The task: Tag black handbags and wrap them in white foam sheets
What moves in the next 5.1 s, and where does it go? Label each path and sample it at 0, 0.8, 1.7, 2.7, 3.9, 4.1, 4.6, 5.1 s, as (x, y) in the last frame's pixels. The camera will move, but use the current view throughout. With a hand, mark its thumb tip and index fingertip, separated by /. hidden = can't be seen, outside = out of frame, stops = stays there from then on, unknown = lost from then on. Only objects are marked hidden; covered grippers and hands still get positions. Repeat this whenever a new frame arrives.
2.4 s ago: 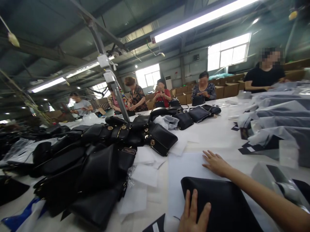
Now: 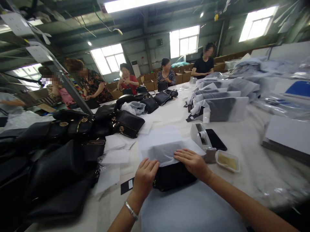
black handbag: (173, 169) (174, 166) (173, 167) (173, 164) (172, 160) stops
white foam sheet: (169, 153) (176, 196) (174, 178) (173, 165) (171, 162) (171, 161) stops
left hand: (155, 166)/(160, 163) (171, 175)/(173, 163) (173, 169)/(172, 167) (165, 162)/(169, 162) (171, 164)/(176, 159) (173, 166)/(176, 158) (170, 166)/(175, 156) (172, 167)/(175, 156)
right hand: (182, 159)/(173, 157) outside/(199, 215) (187, 170)/(190, 178) (186, 163)/(181, 150) (179, 150)/(180, 150) (180, 146)/(180, 145) (212, 144)/(211, 147) (211, 145)/(210, 145)

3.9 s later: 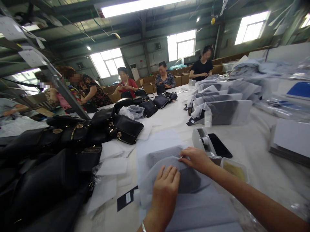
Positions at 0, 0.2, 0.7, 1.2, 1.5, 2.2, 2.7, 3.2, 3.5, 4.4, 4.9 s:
piece of clear tape: hidden hidden hidden hidden hidden (206, 157) (173, 149) (176, 152) (176, 152) (176, 152) hidden
piece of clear tape: hidden hidden hidden hidden hidden hidden hidden hidden hidden (219, 166) (161, 169)
left hand: (173, 177)/(178, 170) (175, 178)/(178, 168) (171, 177)/(176, 166) (174, 178)/(176, 166) (171, 177)/(177, 166) (171, 176)/(176, 166) (171, 175)/(176, 165) (175, 177)/(177, 166) (171, 176)/(176, 166) (170, 174)/(173, 162) (153, 167)/(154, 154)
right hand: (181, 159)/(182, 159) (181, 155)/(182, 153) (217, 152)/(215, 155) (217, 155)/(215, 154) (223, 169)/(217, 167) (211, 164)/(206, 165) (176, 155)/(176, 148) (208, 143)/(209, 145) (212, 152)/(211, 154) (225, 174)/(220, 172) (166, 177)/(166, 177)

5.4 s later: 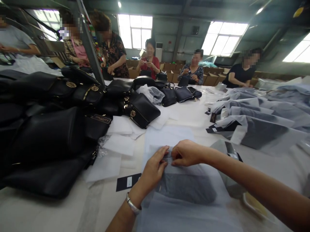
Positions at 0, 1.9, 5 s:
black handbag: (185, 178) (199, 188) (244, 111)
white foam sheet: (185, 177) (203, 191) (245, 110)
left hand: (165, 162)/(168, 148) (175, 208)/(173, 203) unknown
right hand: (174, 164)/(178, 163) (200, 195)/(189, 182) (222, 121)/(223, 120)

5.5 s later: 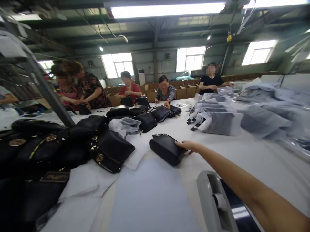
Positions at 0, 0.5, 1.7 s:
black handbag: (167, 149) (158, 147) (150, 222)
right hand: (175, 143)/(179, 144) (165, 143)/(166, 140) outside

